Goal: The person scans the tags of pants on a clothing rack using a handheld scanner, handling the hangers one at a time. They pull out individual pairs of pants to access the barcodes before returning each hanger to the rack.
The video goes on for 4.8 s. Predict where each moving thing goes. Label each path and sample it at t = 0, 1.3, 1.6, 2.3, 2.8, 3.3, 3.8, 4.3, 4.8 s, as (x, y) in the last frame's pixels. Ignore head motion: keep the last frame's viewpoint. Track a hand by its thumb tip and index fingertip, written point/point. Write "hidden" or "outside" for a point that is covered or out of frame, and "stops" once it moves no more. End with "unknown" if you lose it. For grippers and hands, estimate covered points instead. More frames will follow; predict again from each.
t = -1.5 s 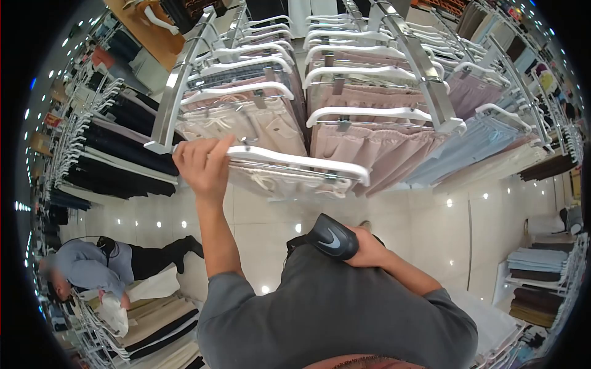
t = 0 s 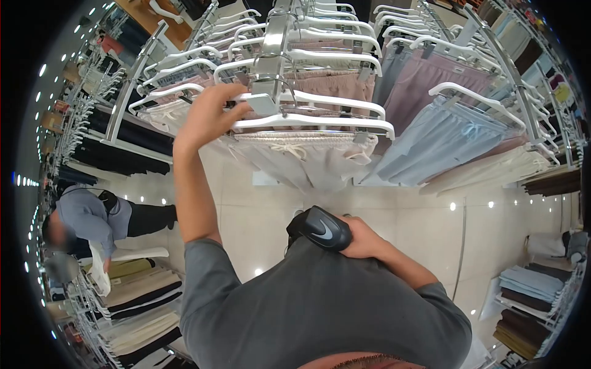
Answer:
black handheld scanner: (324, 229) (256, 217) (229, 211) (205, 208) (200, 207) (213, 207) (247, 215) (272, 218) (313, 222)
pink pants on white hanger: (325, 111) (227, 136) (200, 142) (184, 147) stops
left hand: (244, 100)/(244, 88) (169, 123)/(166, 115) (140, 130)/(136, 125) (134, 137)/(129, 134) (151, 157)/(150, 155) (199, 183)/(206, 178) (229, 191)/(246, 193) (247, 197)/(272, 196) (290, 207)/(311, 198)
right hand: (331, 245)/(322, 223) (259, 235)/(251, 211) (230, 227)/(225, 208) (206, 222)/(203, 202) (200, 221)/(199, 203) (218, 226)/(219, 214) (247, 231)/(250, 217) (272, 237)/(275, 221) (309, 241)/(309, 222)

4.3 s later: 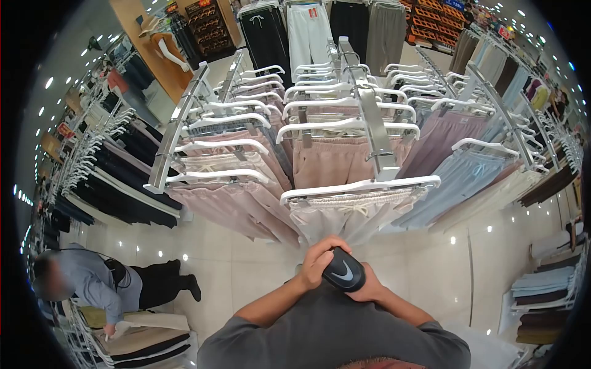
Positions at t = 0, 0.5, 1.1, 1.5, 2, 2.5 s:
black handheld scanner: (344, 270) (380, 268) (387, 265) (378, 256) (372, 240) (390, 234)
cream drawstring pants on white hanger: (356, 208) (356, 208) (356, 208) (359, 208) (348, 198) (360, 197)
left hand: (330, 254)/(347, 251) (372, 257)/(381, 247) (378, 236)/(384, 234) (339, 191)/(344, 180) (332, 172)/(335, 161) (334, 171)/(337, 159)
right hand: (338, 289)/(338, 274) (373, 286)/(370, 270) (380, 281)/(381, 269) (374, 273)/(373, 259) (368, 255)/(368, 239) (384, 248)/(384, 236)

